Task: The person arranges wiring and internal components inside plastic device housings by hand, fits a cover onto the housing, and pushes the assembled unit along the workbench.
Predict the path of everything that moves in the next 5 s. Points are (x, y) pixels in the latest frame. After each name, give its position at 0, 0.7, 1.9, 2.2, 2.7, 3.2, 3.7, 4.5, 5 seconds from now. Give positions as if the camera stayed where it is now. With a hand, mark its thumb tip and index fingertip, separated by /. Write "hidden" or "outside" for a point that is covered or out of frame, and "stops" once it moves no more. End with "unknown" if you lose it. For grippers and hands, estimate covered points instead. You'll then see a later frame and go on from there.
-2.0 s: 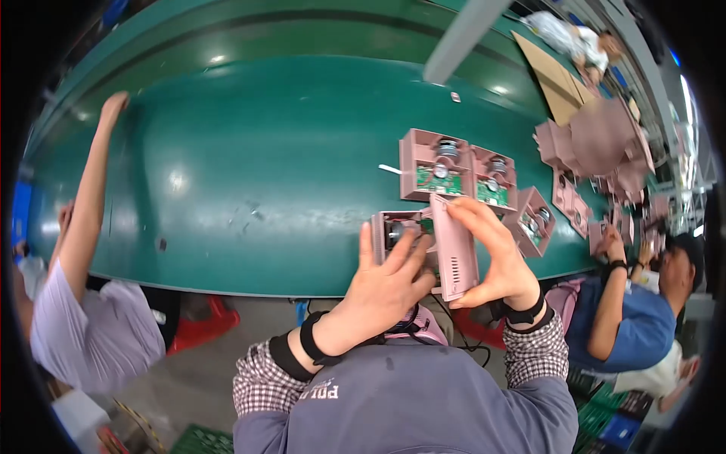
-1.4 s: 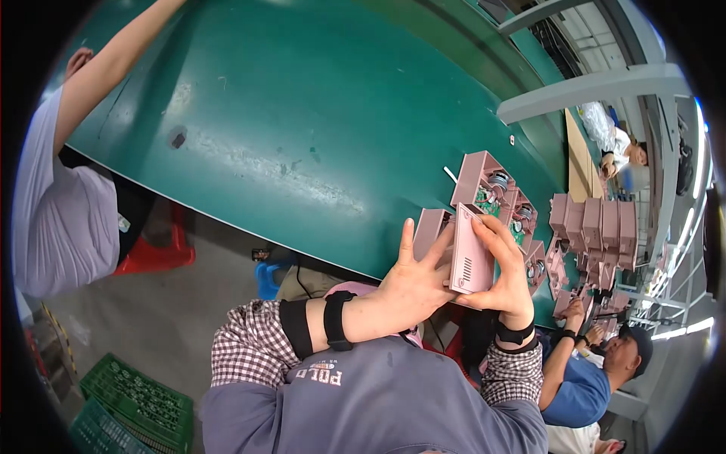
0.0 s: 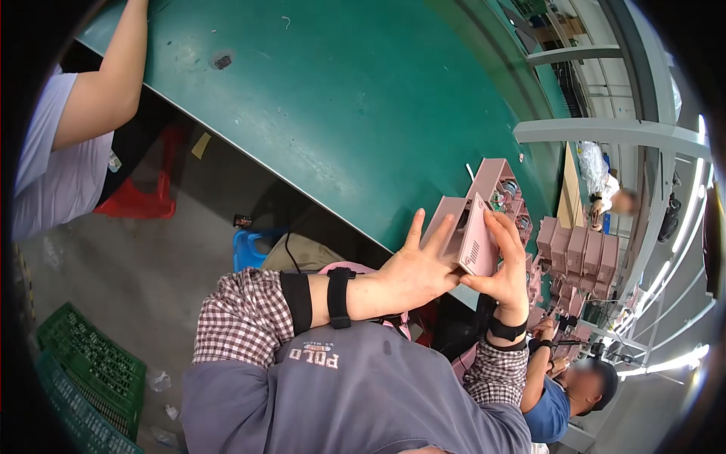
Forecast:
pink speaker housing: (449, 227) (449, 228) (447, 223) (448, 218) (444, 245) (543, 316) (527, 300) stops
pink vented cover: (479, 238) (476, 239) (476, 240) (473, 238) (471, 252) (548, 314) (533, 305) (547, 306) (547, 306)
pink speaker housing: (497, 185) (497, 185) (497, 185) (497, 185) (497, 185) (497, 185) (497, 185) (471, 213) (443, 224)
left hand: (440, 276)/(464, 263) (432, 278)/(452, 268) (420, 269)/(450, 252) (419, 266)/(450, 250) (411, 262)/(441, 255) (427, 276)/(451, 271) (452, 274)/(469, 266) (447, 266)/(476, 248) (426, 260)/(446, 252)
right hand: (454, 283)/(483, 213) (455, 283)/(483, 212) (501, 289)/(556, 244) (434, 287)/(479, 236) (436, 283)/(474, 249) (526, 321)/(550, 326) (517, 311)/(537, 315) (466, 252)/(471, 245) (483, 267)/(488, 258)

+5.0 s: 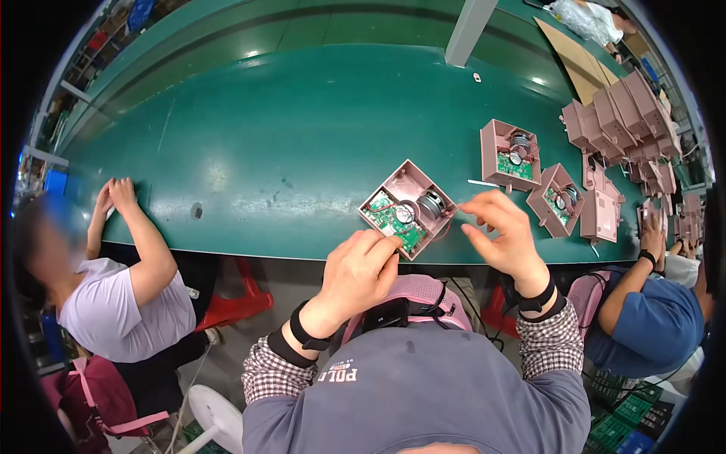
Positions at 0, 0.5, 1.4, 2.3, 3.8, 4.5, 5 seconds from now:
left hand: (390, 256)/(400, 240) (407, 253)/(417, 235) (409, 282)/(422, 249) (387, 256)/(395, 235) (425, 237)/(420, 225) (423, 241)/(425, 240) (417, 250)/(423, 237)
right hand: (467, 226)/(461, 214) (452, 222)/(443, 209) (442, 199)/(445, 155) (455, 229)/(446, 214) (445, 242)/(440, 237) stops

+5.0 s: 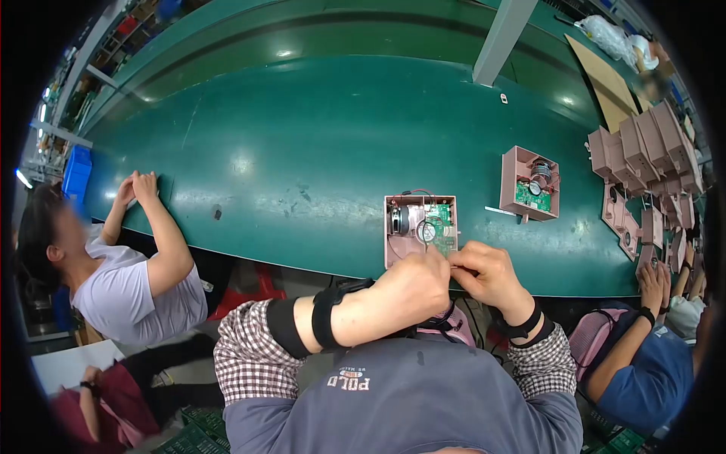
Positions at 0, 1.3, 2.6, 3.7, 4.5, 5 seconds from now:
right hand: (455, 272)/(448, 264) (445, 232)/(441, 222) (442, 240)/(437, 223) (426, 206)/(420, 202) (439, 212)/(436, 210) (429, 212)/(430, 215)

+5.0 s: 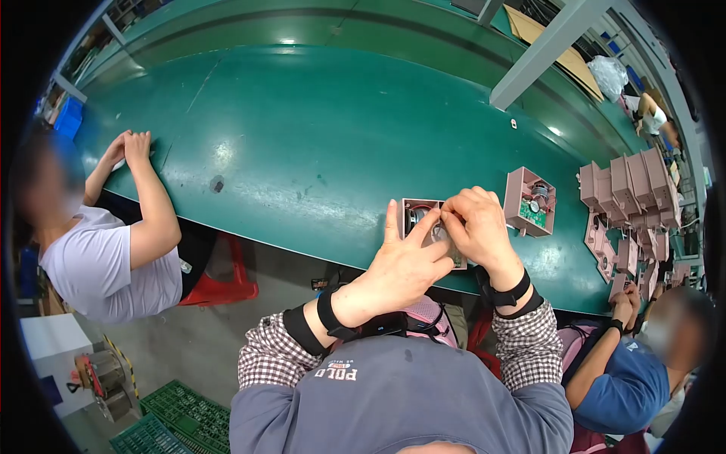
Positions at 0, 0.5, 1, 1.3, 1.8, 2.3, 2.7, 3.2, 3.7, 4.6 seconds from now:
right hand: (447, 213)/(448, 216) (449, 218)/(449, 216) (455, 227)/(451, 218) (454, 224)/(450, 212) (454, 242)/(447, 227) (456, 249)/(446, 227) (452, 251)/(441, 229) (450, 254)/(438, 228) (445, 256)/(441, 228) (462, 250)/(453, 226)

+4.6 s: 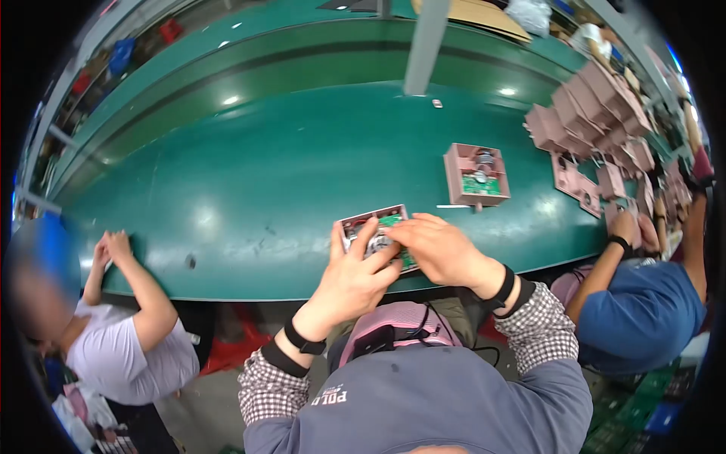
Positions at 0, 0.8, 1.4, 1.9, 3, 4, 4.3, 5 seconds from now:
pink speaker housing: (377, 241) (380, 240) (383, 240) (383, 240) (377, 243) (361, 244) (353, 246) (351, 243)
pink vented cover: (567, 176) (567, 176) (569, 174) (561, 180) (532, 224) hidden hidden (379, 233)
left hand: (382, 272)/(392, 261) (388, 271)/(396, 261) (390, 275)/(399, 264) (392, 273)/(398, 263) (390, 271)/(393, 267) (399, 275)/(410, 243) (391, 275)/(397, 243) (378, 275)/(386, 256)
right hand: (409, 250)/(388, 232) (411, 254)/(391, 240) (547, 174)/(558, 163) (568, 191)/(565, 185) (519, 238)/(546, 207) unknown

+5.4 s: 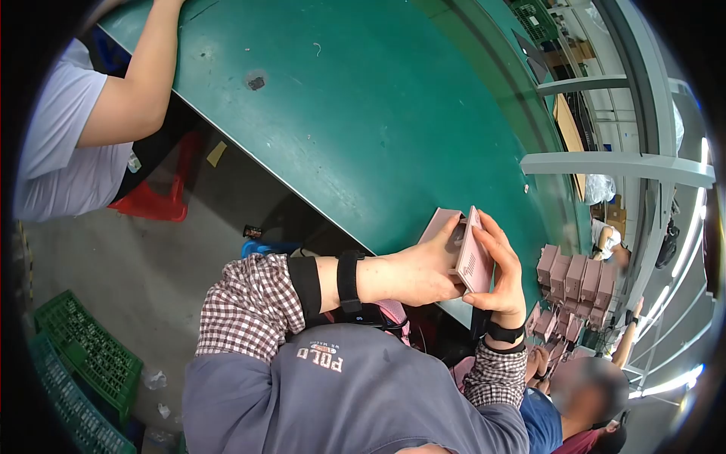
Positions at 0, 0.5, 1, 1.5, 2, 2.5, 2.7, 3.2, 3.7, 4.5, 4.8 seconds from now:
pink speaker housing: (446, 235) (445, 234) (443, 231) (439, 233) (437, 233) (432, 234) (441, 228) (444, 236) (475, 273) (530, 313) (528, 312)
pink vented cover: (476, 253) (473, 251) (470, 245) (467, 245) (458, 247) (451, 244) (457, 239) (462, 241) (485, 275) (537, 313) (535, 313)
left hand: (448, 283)/(466, 276) (449, 281)/(463, 276) (437, 281)/(454, 276) (431, 279)/(448, 276) (426, 282)/(437, 276) (401, 286)/(424, 280) (417, 266)/(442, 251) (415, 258)/(446, 243) (419, 282)/(454, 274) (423, 292)/(438, 289) (423, 290)/(435, 289)

